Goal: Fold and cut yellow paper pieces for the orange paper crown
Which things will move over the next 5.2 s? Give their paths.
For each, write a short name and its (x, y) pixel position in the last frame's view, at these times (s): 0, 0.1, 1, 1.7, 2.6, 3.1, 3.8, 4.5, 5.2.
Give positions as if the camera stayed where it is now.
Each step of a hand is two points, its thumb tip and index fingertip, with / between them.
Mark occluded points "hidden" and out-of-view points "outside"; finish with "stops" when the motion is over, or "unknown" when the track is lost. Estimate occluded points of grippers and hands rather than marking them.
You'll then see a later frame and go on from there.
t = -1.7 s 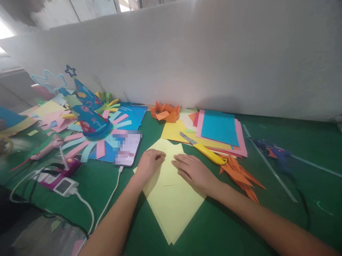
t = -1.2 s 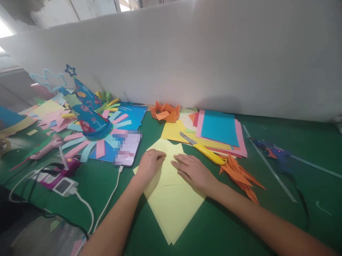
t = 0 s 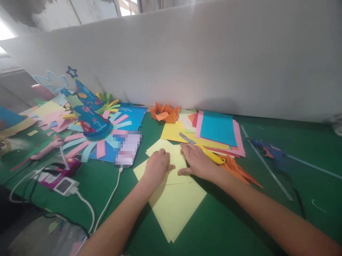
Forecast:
yellow utility knife: (205, 151) (205, 151) (205, 151) (200, 146) (204, 179) (204, 184) (208, 183) (200, 179) (200, 176)
small folded pale yellow paper: (173, 167) (173, 167) (173, 166) (169, 162) (169, 163) (168, 162) (168, 160) (168, 163) (167, 163)
left hand: (172, 166)/(167, 161) (174, 166)/(169, 160) (176, 169)/(173, 159) (182, 169)/(186, 172) (170, 160)/(175, 157) (173, 162)/(172, 160) (167, 171)/(166, 170) (178, 165)/(170, 162) (178, 167)/(170, 149)
right hand: (178, 173)/(181, 157) (177, 173)/(181, 157) (191, 190)/(196, 194) (191, 148)/(186, 145) (216, 184)/(200, 179) (216, 190)/(199, 185) (219, 189)/(201, 182) (203, 181)/(190, 171) (203, 178)/(191, 170)

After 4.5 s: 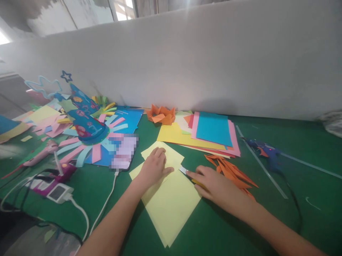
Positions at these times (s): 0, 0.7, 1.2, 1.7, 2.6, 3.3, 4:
yellow utility knife: (196, 181) (196, 178) (195, 171) (189, 164) (179, 153) (180, 150) (200, 150)
left hand: (175, 167)/(167, 164) (175, 169)/(167, 151) (175, 169)/(167, 151) (175, 168)/(165, 150) (174, 170)/(164, 150) (174, 169)/(165, 151) (164, 157)/(166, 150)
right hand: (199, 183)/(186, 173) (199, 179)/(188, 172) (196, 173)/(186, 167) (188, 164)/(180, 160) (176, 153)/(169, 151) (181, 153)/(173, 150) (182, 189)/(175, 177)

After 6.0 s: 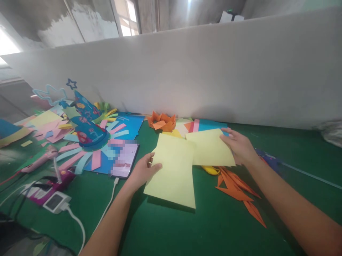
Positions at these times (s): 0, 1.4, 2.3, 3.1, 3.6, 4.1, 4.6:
pale yellow paper sheet: (172, 170) (166, 184) (173, 181) (178, 178) (183, 182) (188, 177) (188, 178)
pale yellow paper sheet: (212, 147) (210, 132) stops
left hand: (162, 164)/(157, 156) (158, 168)/(161, 161) (163, 163)/(161, 152) (167, 170)/(168, 169) (173, 172)/(170, 167) (180, 173)/(175, 170) (178, 169)/(174, 168)
right hand: (220, 134)/(221, 130) (192, 136)/(187, 129) (196, 181)/(190, 188) (193, 169)/(188, 162) (201, 162)/(200, 153) (188, 173)/(189, 162) (187, 174)/(190, 165)

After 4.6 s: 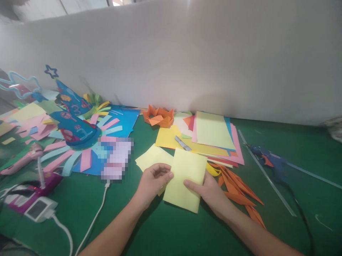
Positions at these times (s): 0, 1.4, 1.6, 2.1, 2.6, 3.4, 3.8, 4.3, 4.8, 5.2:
pale yellow paper sheet: (185, 179) (165, 176) stops
left hand: (175, 173)/(171, 171) (153, 171)/(159, 170) (152, 171)/(160, 172) (151, 171)/(157, 179) (153, 170)/(159, 178) (165, 189)/(161, 172) (164, 189)/(161, 173) (165, 188)/(161, 173) (165, 187)/(162, 171) (157, 166)/(156, 159)
right hand: (185, 178)/(189, 166) (172, 181)/(163, 173) (174, 182)/(163, 174) (178, 187)/(170, 175) (176, 180)/(175, 168) (182, 198)/(176, 174) (182, 202)/(178, 187) (180, 165)/(176, 159) (190, 207)/(182, 201) (184, 195)/(175, 188)

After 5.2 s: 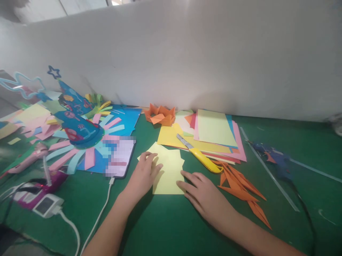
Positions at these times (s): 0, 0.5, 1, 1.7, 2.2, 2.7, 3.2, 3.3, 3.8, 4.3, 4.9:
yellow utility knife: (198, 154) (198, 154) (198, 154) (196, 192) (197, 195) (199, 193) (200, 191) (200, 191) (202, 185) (195, 175) (182, 163)
left hand: (159, 164)/(159, 157) (176, 190)/(172, 166) (173, 191)/(170, 177) (163, 171)/(168, 168) (174, 183)/(169, 179) (178, 182)/(170, 160) unknown
right hand: (187, 191)/(178, 185) (193, 180)/(177, 176) (203, 162)/(193, 151) (218, 199)/(190, 192) (209, 202)/(186, 187) (212, 202)/(190, 186) (213, 198)/(192, 184) (214, 197)/(191, 183) (216, 191)/(192, 180) (208, 179)/(188, 173) (192, 169)/(176, 162)

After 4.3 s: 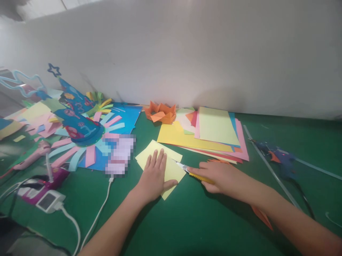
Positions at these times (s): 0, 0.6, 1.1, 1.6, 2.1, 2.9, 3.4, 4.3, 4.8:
yellow utility knife: (194, 174) (182, 162) (177, 156) (197, 138) (207, 142) stops
orange paper crown: (160, 112) (160, 112) (160, 112) (160, 112) (160, 112) (166, 126) (176, 140) (179, 143) (179, 144)
pale yellow paper sheet: (165, 174) (165, 174) (165, 174) (165, 174) (165, 184) (168, 184) stops
left hand: (177, 181)/(168, 154) (178, 180)/(165, 153) (178, 181)/(166, 153) (167, 165)/(153, 147) (165, 171)/(156, 149) (160, 155)/(157, 138) (176, 155)/(170, 137) (172, 156)/(175, 157) (168, 154)/(171, 154)
right hand: (208, 178)/(188, 172) (192, 167)/(175, 160) (186, 162)/(171, 155) (204, 143)/(196, 134) (183, 128)/(179, 111) (187, 134)/(179, 123) (199, 152)/(189, 142) (187, 153)/(187, 160) (275, 157)/(282, 159)

